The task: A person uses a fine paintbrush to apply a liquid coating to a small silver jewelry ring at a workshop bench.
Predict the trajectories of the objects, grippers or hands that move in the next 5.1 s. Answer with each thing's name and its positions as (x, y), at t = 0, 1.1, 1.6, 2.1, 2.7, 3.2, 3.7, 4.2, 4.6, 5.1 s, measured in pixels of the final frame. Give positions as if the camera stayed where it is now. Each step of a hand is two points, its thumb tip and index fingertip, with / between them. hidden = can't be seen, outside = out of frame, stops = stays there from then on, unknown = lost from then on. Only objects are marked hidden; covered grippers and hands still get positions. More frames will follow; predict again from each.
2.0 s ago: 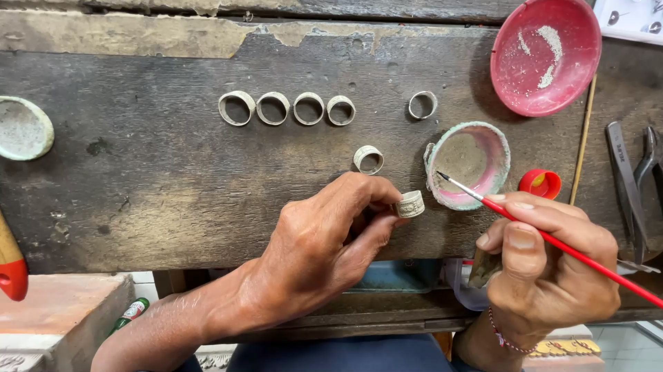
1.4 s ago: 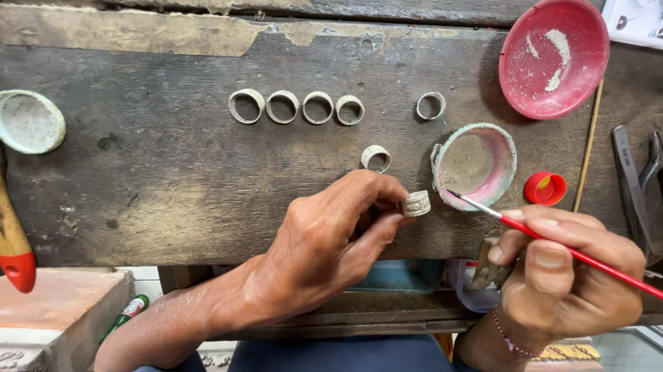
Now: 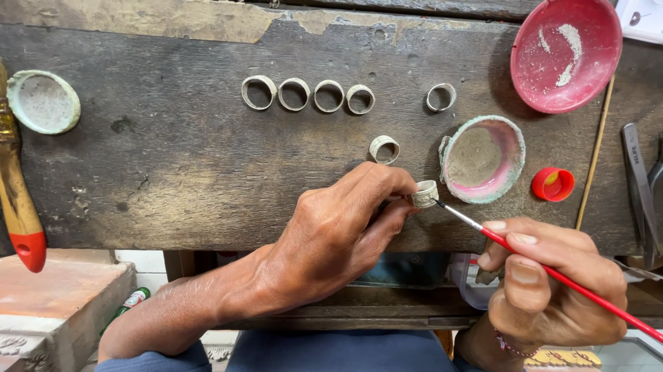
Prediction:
fine red-handled paintbrush: (551, 272) (551, 271) (565, 228) (559, 224) (569, 269) (553, 276) (549, 274) (548, 273) (569, 236) (562, 228)
right hand: (527, 249)/(527, 242) (528, 248)/(525, 244) (544, 208)/(543, 204) (537, 204)/(537, 198) (554, 249)/(549, 243) (530, 258)/(533, 249) (526, 256)/(527, 248) (525, 251)/(528, 247) (544, 214)/(545, 212) (540, 207)/(541, 201)

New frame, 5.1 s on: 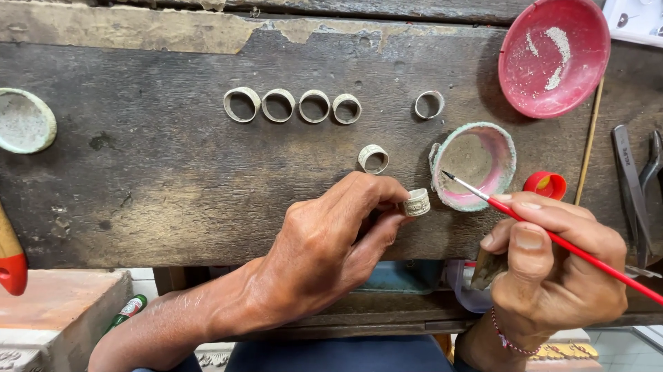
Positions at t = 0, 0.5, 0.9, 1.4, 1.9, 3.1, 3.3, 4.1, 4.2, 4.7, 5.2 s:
fine red-handled paintbrush: (554, 238) (570, 249) (563, 229) (558, 221) (555, 219) (560, 215) (559, 214) (572, 257) (569, 265) (553, 272) (551, 269)
right hand: (532, 217)/(533, 209) (553, 240)/(548, 227) (543, 213)/(533, 200) (540, 208)/(534, 196) (536, 204)/(527, 193) (542, 200)/(531, 195) (543, 199)/(531, 196) (555, 248)/(551, 237) (551, 252)/(547, 242) (529, 253)/(528, 249) (527, 251)/(526, 247)

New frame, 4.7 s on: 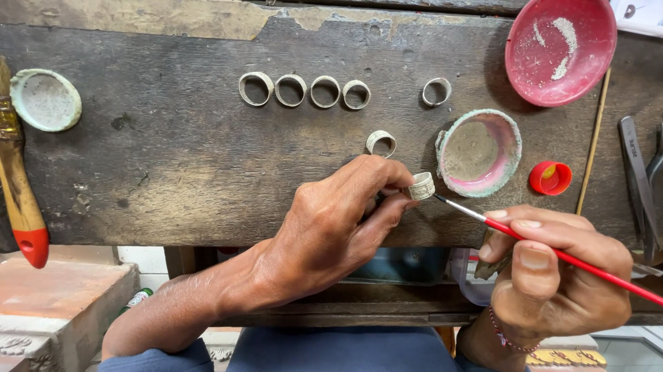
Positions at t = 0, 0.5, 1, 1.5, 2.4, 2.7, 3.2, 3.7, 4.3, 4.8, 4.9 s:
left hand: (404, 196)/(404, 188) (405, 195)/(405, 190) (407, 200)/(405, 199) (405, 202)/(409, 203) (406, 204)/(412, 201) stops
right hand: (532, 235)/(531, 233) (530, 232)/(530, 231) (539, 247)/(539, 239) (541, 242)/(536, 237) (536, 244)/(534, 237) (533, 244)/(531, 236) stops

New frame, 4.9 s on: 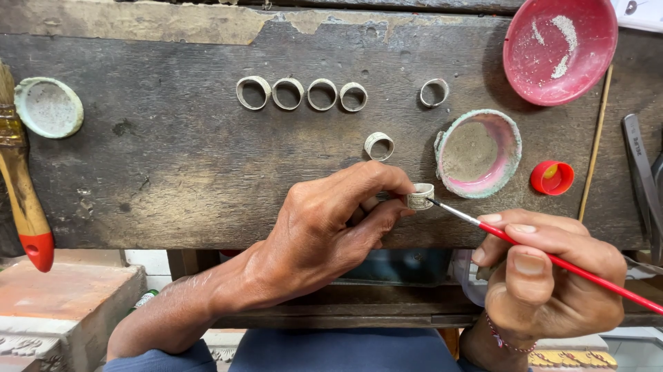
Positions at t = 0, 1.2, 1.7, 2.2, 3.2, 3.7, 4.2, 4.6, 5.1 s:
fine red-handled paintbrush: (549, 257) (554, 261) (551, 262) (553, 263) (555, 267) (553, 271) (556, 275) (553, 274) (570, 274)
right hand: (529, 241)/(528, 236) (534, 247)/(532, 241) (532, 246)/(530, 241) (534, 248)/(534, 241) (534, 254)/(529, 242) (531, 258)/(532, 246) (534, 260)/(537, 251) (532, 262)/(534, 251) (559, 263)/(558, 250)

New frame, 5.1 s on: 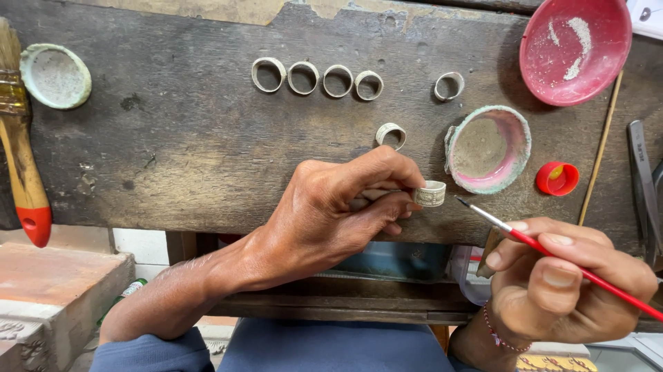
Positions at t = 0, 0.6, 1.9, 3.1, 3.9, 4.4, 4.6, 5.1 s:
fine red-handled paintbrush: (576, 270) (568, 228) (573, 267) (545, 283) (544, 281) (545, 284) (546, 284) (564, 273)
right hand: (566, 258)/(564, 247) (540, 206)/(541, 197) (549, 247)/(555, 236) (519, 259)/(521, 253) (520, 259)/(522, 255) (524, 260)/(522, 258) (525, 262)/(525, 258) (542, 251)/(544, 245)

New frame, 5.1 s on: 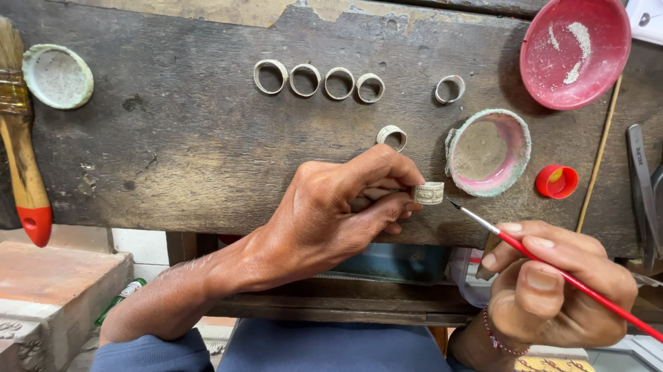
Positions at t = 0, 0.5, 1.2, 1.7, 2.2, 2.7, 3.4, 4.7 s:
fine red-handled paintbrush: (564, 276) (574, 223) (575, 224) (568, 272) (555, 268) (554, 268) (555, 272) (563, 260)
right hand: (542, 254)/(544, 248) (555, 205)/(548, 198) (558, 207)/(543, 195) (543, 258)/(545, 246) (531, 252)/(530, 242) (530, 254)/(529, 240) (532, 257)/(531, 246) (543, 248)/(539, 238)

